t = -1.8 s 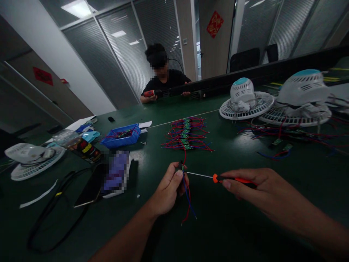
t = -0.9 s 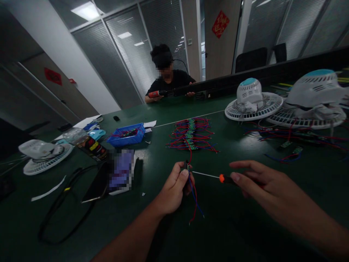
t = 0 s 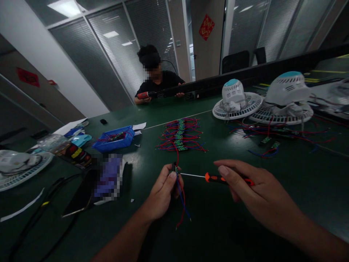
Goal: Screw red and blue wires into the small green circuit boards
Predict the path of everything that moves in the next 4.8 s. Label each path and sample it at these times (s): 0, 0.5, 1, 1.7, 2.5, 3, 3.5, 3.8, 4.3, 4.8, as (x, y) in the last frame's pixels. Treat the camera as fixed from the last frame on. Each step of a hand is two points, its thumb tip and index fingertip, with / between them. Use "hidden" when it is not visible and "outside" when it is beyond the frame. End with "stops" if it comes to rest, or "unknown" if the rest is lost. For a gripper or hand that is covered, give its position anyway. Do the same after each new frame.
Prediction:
right hand: (221, 168)/(213, 170) (220, 173)/(217, 163) (225, 163)/(214, 168) (220, 168)/(221, 158) (223, 167)/(216, 163) (220, 171)/(220, 158) (224, 163)/(216, 157) (222, 168)/(220, 156) (221, 172)/(224, 156) (225, 163)/(217, 155)

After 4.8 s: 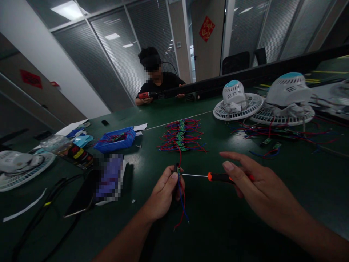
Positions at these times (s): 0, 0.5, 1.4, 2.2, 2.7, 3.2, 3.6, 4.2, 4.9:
right hand: (227, 164)/(219, 156) (223, 169)/(223, 155) (224, 168)/(220, 159) (224, 169)/(220, 161) (225, 166)/(219, 160) (223, 170)/(223, 156) (228, 167)/(221, 157) (224, 169)/(221, 157) (224, 171)/(219, 165)

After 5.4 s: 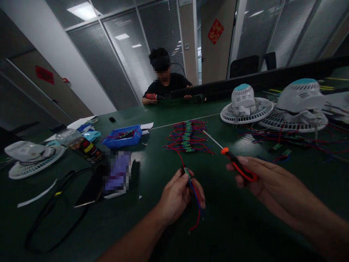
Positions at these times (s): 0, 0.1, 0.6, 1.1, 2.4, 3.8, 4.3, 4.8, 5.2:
orange and black screwdriver: (231, 157) (229, 162) (212, 176) (217, 188) (221, 180) (272, 148) (249, 128) (213, 164) (221, 166)
small green circuit board with red and blue wires: (187, 172) (190, 175) (192, 175) (198, 179) (204, 178) (268, 144) hidden hidden hidden
small green circuit board with red wire: (276, 146) (276, 146) (276, 146) (276, 146) (276, 146) hidden (237, 146) (200, 186) (182, 174)
left hand: (189, 174)/(194, 176) (193, 176)/(196, 179) (197, 177)/(200, 172) (205, 183)/(205, 176) (211, 190)/(203, 183) (220, 212)/(212, 213) (204, 185)/(203, 184) (196, 177)/(205, 190) (181, 169)/(187, 177)
right hand: (237, 161)/(231, 165) (231, 167)/(226, 165) (201, 186)/(195, 182) (210, 190)/(204, 194) (213, 183)/(210, 190) (272, 151)/(267, 145) (235, 140)/(232, 134) (198, 175)/(197, 173) (220, 176)/(214, 167)

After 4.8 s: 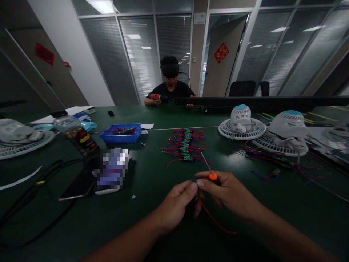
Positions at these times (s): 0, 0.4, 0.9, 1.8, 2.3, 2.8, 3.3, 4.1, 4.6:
orange and black screwdriver: (212, 172) (219, 175) (218, 196) (217, 199) (217, 200) (213, 199) (217, 199) (217, 203) (218, 193)
small green circuit board with red wire: (196, 192) (182, 177) (182, 177) (183, 178) (186, 175) (184, 174) (185, 176) (187, 177) hidden
left hand: (196, 182)/(202, 197) (181, 173)/(186, 182) (179, 169)/(184, 184) (181, 169)/(184, 186) (184, 170)/(182, 182) (183, 169)/(181, 183) (181, 170)/(181, 185) (183, 172)/(182, 187) unknown
right hand: (198, 180)/(195, 179) (217, 184)/(211, 176) (217, 203)/(204, 187) (214, 205)/(201, 191) (213, 195)/(212, 213) (209, 191)/(205, 206) (212, 195)/(227, 220) (211, 201)/(214, 217) (224, 191)/(210, 186)

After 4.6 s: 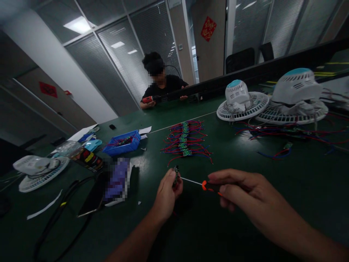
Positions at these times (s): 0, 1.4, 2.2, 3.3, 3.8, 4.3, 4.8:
orange and black screwdriver: (213, 188) (216, 164) (205, 164) (193, 170) (190, 173) (190, 169) (187, 171)
right hand: (217, 185)/(205, 181) (208, 158)/(216, 150) (198, 160)/(203, 156) (180, 164)/(197, 164) (185, 170)/(186, 168) (180, 145)/(181, 151) (174, 146)/(188, 163)

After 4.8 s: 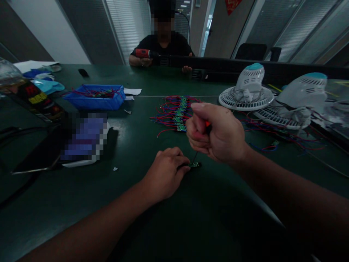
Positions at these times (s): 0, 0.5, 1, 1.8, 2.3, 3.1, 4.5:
right hand: (191, 102)/(206, 131) (185, 123)/(206, 141) (188, 133)/(225, 143) (202, 148)/(210, 140) (194, 101)/(198, 126) (182, 125)/(207, 138) (184, 101)/(196, 134)

